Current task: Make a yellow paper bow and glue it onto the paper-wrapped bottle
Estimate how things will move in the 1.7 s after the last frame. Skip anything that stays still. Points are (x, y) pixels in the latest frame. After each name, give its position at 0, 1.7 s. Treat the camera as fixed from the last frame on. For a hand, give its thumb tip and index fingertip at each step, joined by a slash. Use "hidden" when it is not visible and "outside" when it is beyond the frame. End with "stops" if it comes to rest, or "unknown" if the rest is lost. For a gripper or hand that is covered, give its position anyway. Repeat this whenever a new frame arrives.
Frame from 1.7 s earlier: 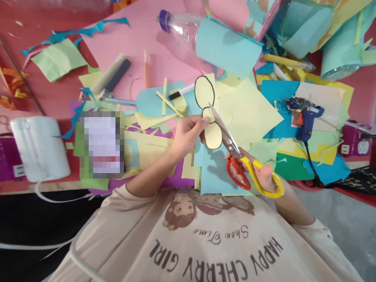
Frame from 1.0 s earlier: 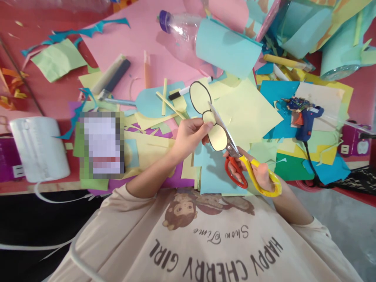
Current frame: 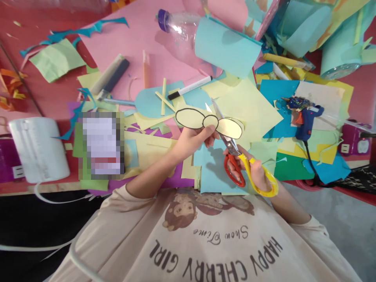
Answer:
left hand: (221, 125)/(216, 139) (212, 126)/(208, 141)

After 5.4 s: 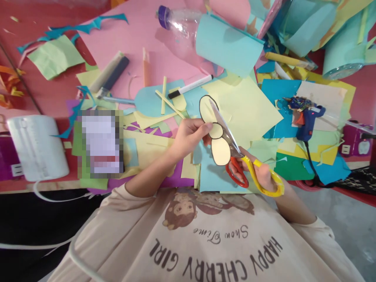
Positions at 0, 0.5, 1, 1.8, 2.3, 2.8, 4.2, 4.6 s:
yellow paper bow: (216, 131) (219, 129) (220, 129) (220, 131) (215, 134) (213, 136) (216, 146) (213, 147)
left hand: (216, 123)/(207, 141) (223, 128)/(212, 143) (222, 131)/(217, 141) (217, 131)/(214, 140) (210, 122)/(207, 135) (210, 123)/(198, 133) (218, 126)/(207, 138) (217, 125)/(203, 138)

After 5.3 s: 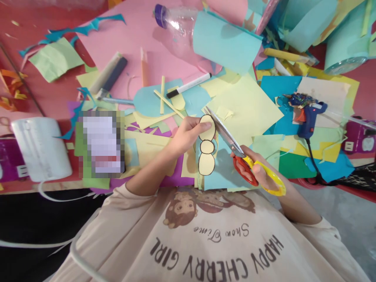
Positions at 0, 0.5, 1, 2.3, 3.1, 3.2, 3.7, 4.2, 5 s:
yellow paper bow: (206, 146) (202, 146) (198, 146) (203, 115) (223, 115) (222, 113) (222, 109) (219, 110) (218, 109)
red and yellow handled scissors: (237, 149) (241, 150) (246, 151) (240, 116) (239, 111) stops
right hand: (255, 165)/(232, 159) (257, 166)/(234, 160) (266, 167)/(242, 161) (236, 124)/(233, 118) (225, 108)/(218, 100) (225, 107)/(219, 95) (226, 109)/(225, 93) (222, 112)/(223, 97) (241, 99)/(236, 99)

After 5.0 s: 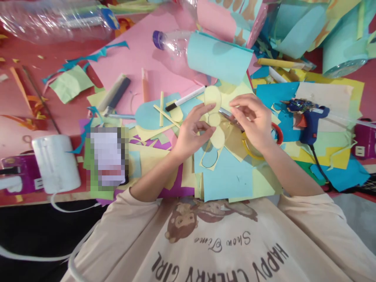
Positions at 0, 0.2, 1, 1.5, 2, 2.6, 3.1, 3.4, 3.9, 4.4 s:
blue hot glue gun: (311, 116) (311, 116) (328, 111) (325, 124) (254, 130) (250, 130) (250, 130) (251, 130) (255, 129) (257, 129)
left hand: (213, 128)/(215, 104) (211, 131)/(212, 106) (212, 133)/(214, 110) (212, 132)/(212, 108) (215, 136)/(215, 109) stops
right hand: (236, 109)/(231, 110) (291, 120)/(297, 106) (308, 130)/(325, 122) (293, 137)/(303, 130) (248, 139)/(248, 143) (242, 138)/(243, 146) (241, 137)/(244, 145) (242, 137)/(246, 145) (245, 136)/(251, 147) (248, 136)/(254, 147)

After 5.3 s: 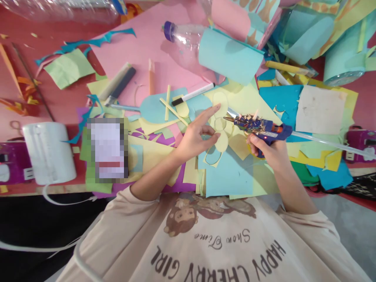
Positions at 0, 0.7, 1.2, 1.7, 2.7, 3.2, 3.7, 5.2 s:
yellow paper bow: (220, 124) (220, 123) (220, 124) (219, 123) (221, 124) (215, 119) (195, 115) (199, 120)
blue hot glue gun: (264, 130) (262, 131) (260, 136) (260, 139) (266, 132) (317, 118) (311, 119) (311, 119)
blue paper-wrapped bottle with purple cap: (213, 50) (213, 50) (213, 50) (213, 50) (213, 50) (213, 50) (213, 50) (254, 143)
left hand: (217, 135)/(222, 105) (217, 134)/(221, 105) (216, 134)/(221, 104) (215, 133)/(220, 104) (217, 136)/(222, 106) (214, 130)/(214, 98) (198, 125)/(190, 93) (199, 131)/(200, 100)
right hand: (250, 136)/(251, 143) (246, 138)/(252, 146) (244, 144)/(252, 150) (244, 147)/(252, 154) (250, 138)/(254, 144) (299, 126)/(305, 128) (322, 105)/(325, 102) (264, 154)/(265, 130)

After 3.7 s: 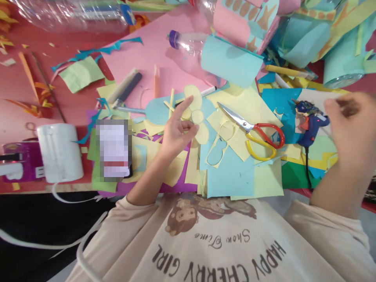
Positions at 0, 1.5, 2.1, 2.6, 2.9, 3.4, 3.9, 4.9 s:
yellow paper bow: (197, 117) (201, 122) (206, 127) (207, 128) (208, 129) (208, 129) (208, 128) (211, 118)
blue paper-wrapped bottle with purple cap: (216, 55) (254, 143) (251, 139) (252, 140) (251, 140) (248, 140) stops
left hand: (199, 126)/(192, 96) (201, 132)/(202, 102) (201, 138)/(209, 110) (200, 138)/(209, 110) (201, 139)/(210, 111) (203, 141)/(212, 112) (204, 142)/(214, 113) (201, 132)/(213, 118)
right hand: (321, 106)/(325, 104) (265, 155)/(266, 132) (263, 152)/(264, 131) (264, 153)/(266, 132) (263, 153)/(264, 131) (260, 152)/(260, 131) (259, 151)/(257, 131) (254, 156)/(259, 138)

